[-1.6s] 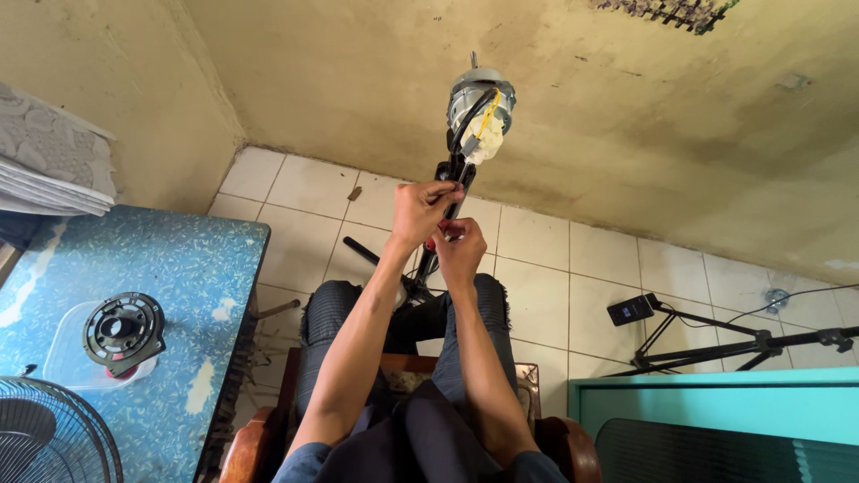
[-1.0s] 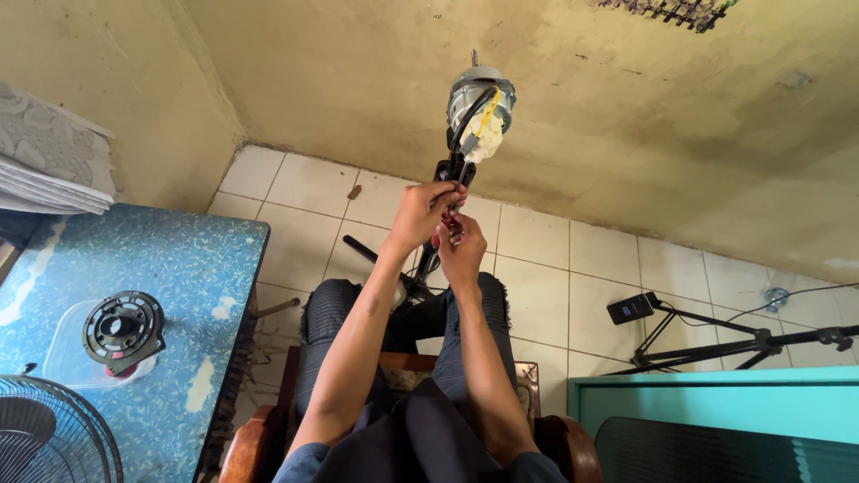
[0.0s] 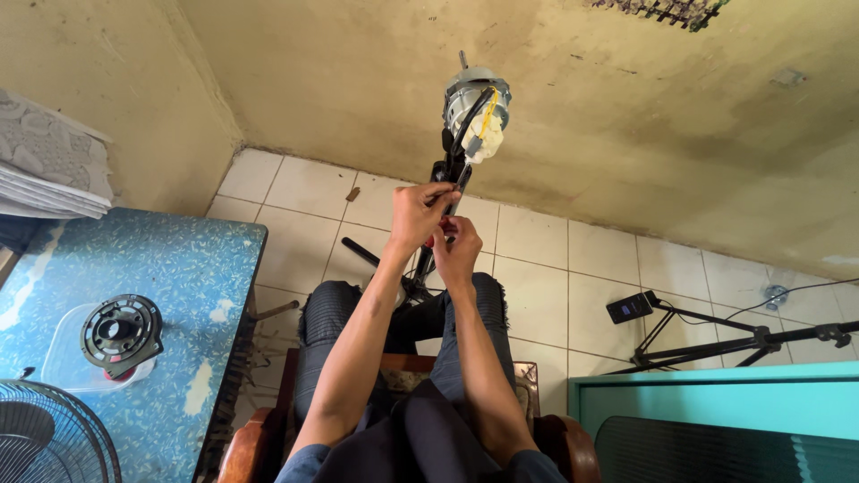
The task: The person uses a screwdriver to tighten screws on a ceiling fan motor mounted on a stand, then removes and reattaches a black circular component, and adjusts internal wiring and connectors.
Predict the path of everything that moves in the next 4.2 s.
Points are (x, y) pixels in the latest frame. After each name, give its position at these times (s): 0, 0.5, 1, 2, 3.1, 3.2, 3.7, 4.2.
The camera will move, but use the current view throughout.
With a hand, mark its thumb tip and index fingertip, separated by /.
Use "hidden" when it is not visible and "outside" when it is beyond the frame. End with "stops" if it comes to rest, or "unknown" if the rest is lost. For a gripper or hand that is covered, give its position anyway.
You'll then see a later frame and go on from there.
red-handled screwdriver: (448, 215) (449, 212) (453, 209) (454, 209) (382, 212) (349, 213) (223, 280) (184, 287)
left hand: (451, 193)/(453, 184) (453, 191)/(452, 184) (454, 190)/(457, 181) (462, 188)/(457, 178) (366, 195)/(369, 188) (322, 198)/(329, 190) (217, 312)/(206, 299) (139, 339)/(101, 329)
right hand: (434, 226)/(441, 222) (428, 226)/(441, 221) (442, 220)/(450, 212) (443, 220)/(457, 220) (390, 231)/(398, 221) (360, 232)/(368, 220) (243, 296)/(243, 280) (201, 303)/(197, 287)

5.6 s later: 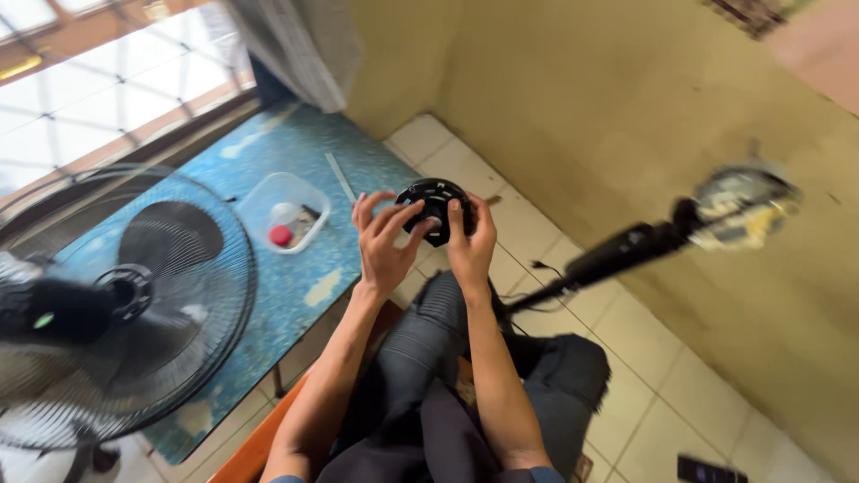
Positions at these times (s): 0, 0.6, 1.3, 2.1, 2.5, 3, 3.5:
black circular motor cover: (434, 212) (665, 275) (742, 222) (710, 239) (701, 236) (678, 272) (635, 295)
fan motor on black stand: (740, 208) (740, 208) (719, 211) (700, 218) (697, 217) (704, 218) (687, 218)
left hand: (428, 223)/(418, 201) (643, 261)/(658, 223) (764, 245)/(741, 190) (703, 225)/(723, 185) (691, 222)/(717, 188) (649, 239)/(659, 193) (662, 262)/(655, 239)
right hand: (454, 202)/(458, 194) (712, 285)/(713, 279) (785, 223)/(769, 206) (761, 238)/(740, 225) (755, 238)/(735, 232) (711, 265)/(684, 256) (663, 262)/(638, 266)

